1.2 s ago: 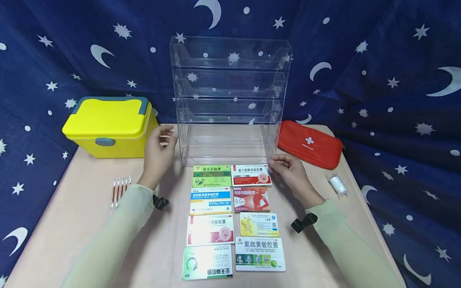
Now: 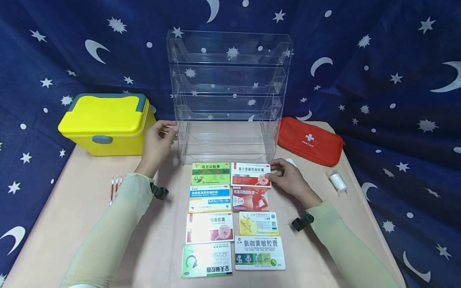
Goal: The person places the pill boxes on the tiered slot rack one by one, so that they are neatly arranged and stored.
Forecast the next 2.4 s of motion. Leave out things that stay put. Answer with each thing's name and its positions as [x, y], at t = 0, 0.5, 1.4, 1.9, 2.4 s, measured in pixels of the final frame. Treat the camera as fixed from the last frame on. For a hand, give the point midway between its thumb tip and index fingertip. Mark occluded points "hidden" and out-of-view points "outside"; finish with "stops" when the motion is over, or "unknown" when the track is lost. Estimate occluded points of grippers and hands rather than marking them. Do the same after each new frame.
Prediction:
white and red pill box: [251, 174] [252, 174] [214, 68] [204, 27] [200, 34]
right hand: [272, 170] [275, 171] [246, 62] [235, 14] [229, 23]

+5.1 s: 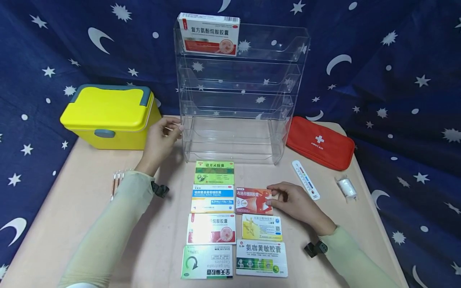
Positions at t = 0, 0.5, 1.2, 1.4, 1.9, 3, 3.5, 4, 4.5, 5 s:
red-orange ibuprofen box: [254, 201] [258, 191] [259, 192] [264, 172] [284, 48] [275, 35] stops
right hand: [272, 197] [278, 187] [282, 189] [289, 168] [318, 36] [304, 17] [304, 21] [309, 72] [279, 193] [277, 219]

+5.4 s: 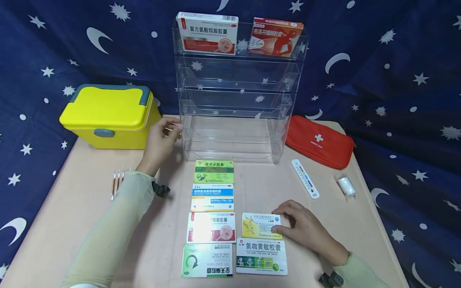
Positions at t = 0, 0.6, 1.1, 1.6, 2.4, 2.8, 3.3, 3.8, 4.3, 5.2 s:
yellow and white pill box: [261, 226] [259, 212] [261, 207] [261, 189] [220, 61] [207, 69] [202, 72] stops
right hand: [276, 224] [275, 210] [279, 209] [280, 195] [239, 55] [223, 57] [219, 61] [226, 65] [262, 179] [276, 249]

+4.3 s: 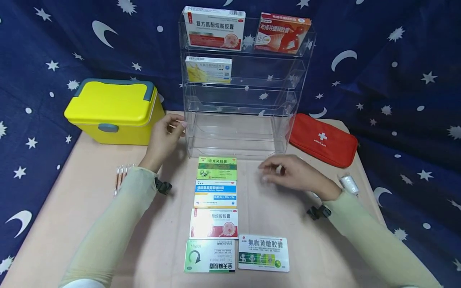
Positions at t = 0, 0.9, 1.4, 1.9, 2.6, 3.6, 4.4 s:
white pill box with green picture strip: [264, 253] [266, 250] [264, 230] [264, 228] [265, 219] [277, 98] [269, 67]
right hand: [266, 176] [279, 246] [279, 221] [280, 219] [287, 215] [307, 90] [296, 52]

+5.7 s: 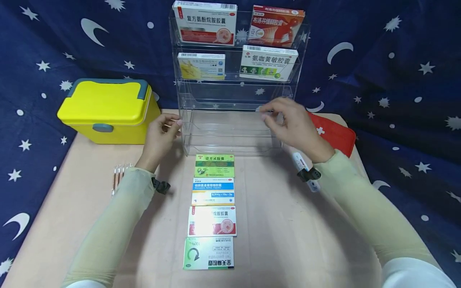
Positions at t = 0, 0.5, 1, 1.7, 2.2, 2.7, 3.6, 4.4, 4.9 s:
lime green pill box: [215, 166] [215, 166] [214, 167] [214, 169] [215, 164] [216, 166] [219, 90] [204, 92] [204, 94]
right hand: [265, 113] [239, 160] [235, 165] [234, 165] [237, 162] [237, 166] [245, 90] [225, 85] [227, 89]

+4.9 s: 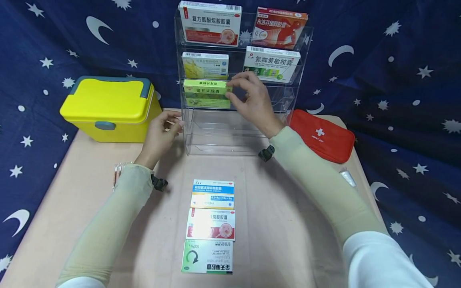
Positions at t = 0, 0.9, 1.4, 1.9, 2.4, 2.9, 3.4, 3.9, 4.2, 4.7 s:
white and blue pill box: [213, 194] [213, 194] [214, 193] [214, 194] [217, 187] [217, 190] [234, 155] [268, 82] [267, 81] [265, 86]
right hand: [230, 89] [234, 192] [233, 188] [232, 190] [236, 185] [238, 191] [257, 159] [293, 78] [293, 74] [290, 80]

